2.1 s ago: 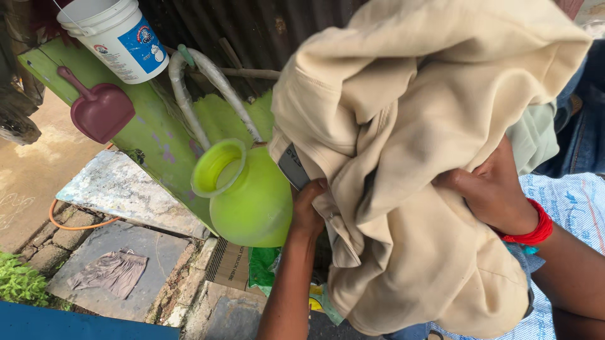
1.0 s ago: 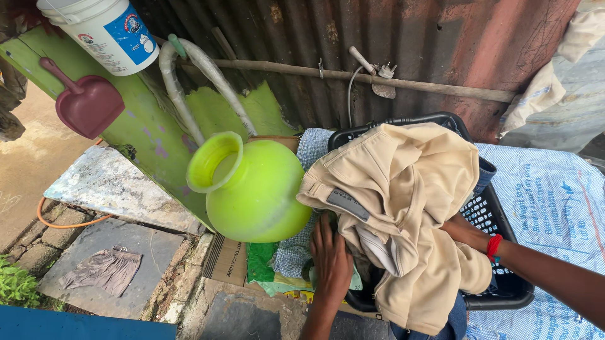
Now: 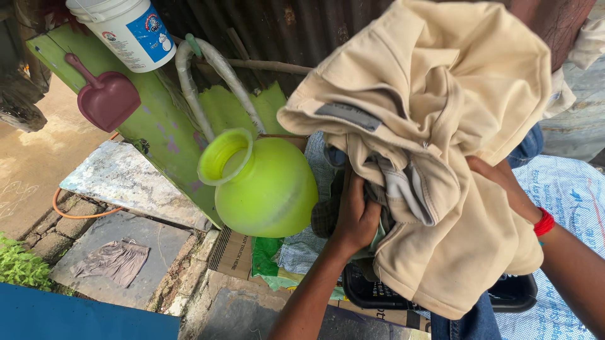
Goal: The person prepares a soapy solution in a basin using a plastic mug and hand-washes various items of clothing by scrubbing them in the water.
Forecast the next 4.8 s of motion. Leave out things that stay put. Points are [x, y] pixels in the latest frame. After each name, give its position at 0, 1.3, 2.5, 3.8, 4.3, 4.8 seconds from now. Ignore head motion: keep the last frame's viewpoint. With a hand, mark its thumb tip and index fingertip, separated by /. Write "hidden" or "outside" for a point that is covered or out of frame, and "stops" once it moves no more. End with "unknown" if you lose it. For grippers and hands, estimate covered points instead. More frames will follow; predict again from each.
beige trousers: [435, 151] outside outside outside outside outside
blue jeans: [468, 321] hidden outside outside stops
black plastic laundry basket: [440, 269] outside outside outside stops
dark olive garment: [331, 217] outside outside outside hidden hidden
left hand: [380, 190]/[370, 152] outside outside outside outside outside

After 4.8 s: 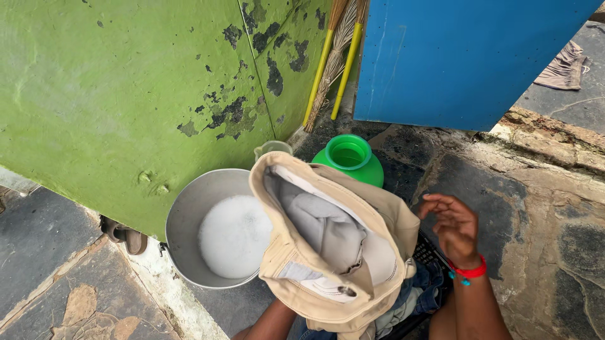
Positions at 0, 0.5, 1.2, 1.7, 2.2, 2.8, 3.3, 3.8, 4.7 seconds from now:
beige trousers: [333, 241] [289, 238] [218, 209] [172, 213] [210, 226] [226, 220] stops
blue jeans: [421, 288] [421, 288] [421, 288] [421, 288] [421, 288] [421, 288] [421, 288] [421, 288] [357, 260]
dark olive garment: hidden hidden [294, 257] [294, 257] [294, 257] [292, 243] [312, 249] [325, 242] [323, 241]
mint green patterned cloth: [323, 231] [323, 231] [323, 231] [323, 231] [323, 231] [323, 231] [333, 220] [342, 222] [341, 221]
left hand: [356, 267]/[333, 216] [330, 279]/[309, 233] [224, 256]/[221, 232] [170, 209]/[171, 196] [211, 251]/[203, 248] [249, 238]/[239, 222] [312, 232]/[305, 233] [324, 259]/[322, 259] [327, 258]/[328, 223]
right hand: [437, 223]/[427, 202] [375, 218]/[364, 199] [288, 140]/[273, 123] [242, 187]/[236, 185] [243, 224]/[246, 209] [320, 235]/[318, 230] [340, 259]/[334, 239] [351, 242]/[346, 232] [398, 241]/[397, 234]

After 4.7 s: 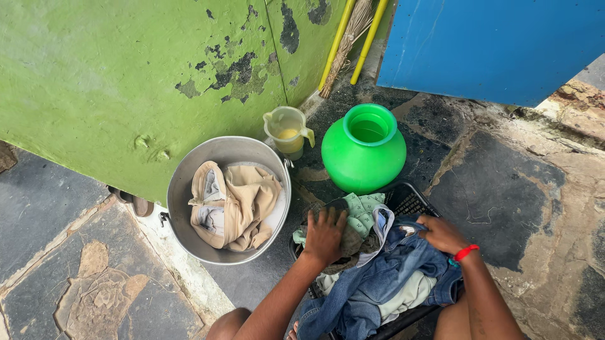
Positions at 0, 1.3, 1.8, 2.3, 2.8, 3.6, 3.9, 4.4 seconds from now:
blue jeans: [383, 274] [320, 208] [320, 200] [202, 125] [78, 102] [332, 212] [365, 245] [376, 250]
dark olive garment: [340, 241] hidden hidden hidden [319, 263] stops
left hand: [341, 251]/[344, 213] [323, 233]/[331, 218] [340, 247]/[326, 211] [208, 153]/[192, 131] [113, 95]/[95, 78] [314, 245]/[316, 224] [345, 290]/[344, 273] [275, 230]/[277, 227]
right hand: [420, 234]/[419, 226] [385, 238]/[378, 216] [390, 180]/[358, 163] [293, 184]/[288, 149] [247, 121]/[243, 122] [411, 227]/[395, 210] [428, 252]/[433, 224] [316, 238]/[306, 219]

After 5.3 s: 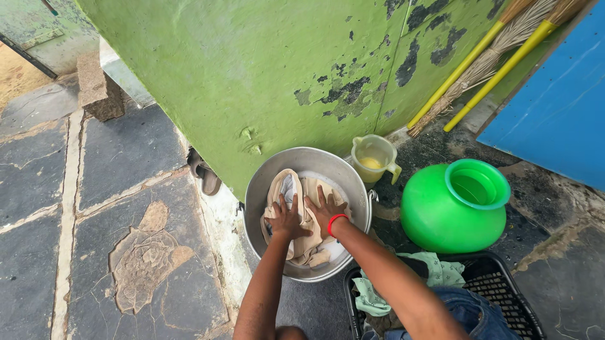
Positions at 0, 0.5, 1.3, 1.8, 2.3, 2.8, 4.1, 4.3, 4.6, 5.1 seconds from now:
beige trousers: [304, 217] [298, 202] [297, 197] [298, 227] [294, 201] [300, 195] [297, 227] [299, 222] [304, 221] [313, 232]
left hand: [312, 237]/[294, 195] [309, 237]/[298, 197] [304, 238]/[298, 231] [304, 228]/[301, 214] [305, 256]/[301, 233] [301, 228]/[299, 226] [287, 215]/[284, 191] [294, 219]/[295, 187] [299, 231]/[298, 201] [304, 229]/[301, 227]
right hand: [324, 240]/[306, 197] [319, 237]/[303, 201] [316, 230]/[310, 216] [321, 226]/[317, 218] [318, 237]/[317, 228] [321, 227]/[321, 226] [327, 209]/[317, 194] [323, 221]/[306, 188] [325, 238]/[310, 204] [316, 233]/[306, 209]

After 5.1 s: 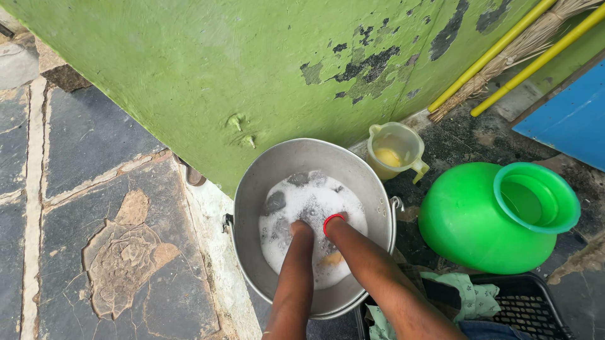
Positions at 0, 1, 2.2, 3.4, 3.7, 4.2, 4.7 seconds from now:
beige trousers: [321, 241] [309, 226] [312, 228] [330, 243] stops
blue jeans: [492, 331] [492, 331] [492, 331] outside outside outside outside
left hand: [308, 230]/[304, 225] [303, 214]/[302, 209] [283, 234]/[282, 227] [454, 264]/[461, 246] outside/[538, 312] outside outside/[550, 317]
right hand: [323, 235]/[311, 206] [326, 239]/[320, 223] [340, 254]/[331, 227] outside outside outside outside

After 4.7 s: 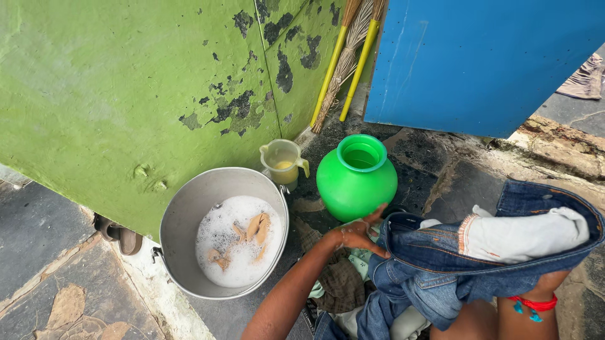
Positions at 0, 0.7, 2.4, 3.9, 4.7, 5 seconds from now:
blue jeans: [458, 260] [375, 226] [183, 108] [243, 245] [242, 248] [232, 246]
left hand: [386, 249]/[383, 224] [337, 162]/[347, 157] [145, 101]/outside [246, 254]/[231, 225] [242, 244]/[232, 236] [236, 241]/[228, 234]
right hand: [556, 232]/[543, 217] [445, 221]/[431, 217] [202, 43]/[176, 0] [257, 252]/[238, 222] [255, 234]/[254, 231] [259, 252]/[242, 231]

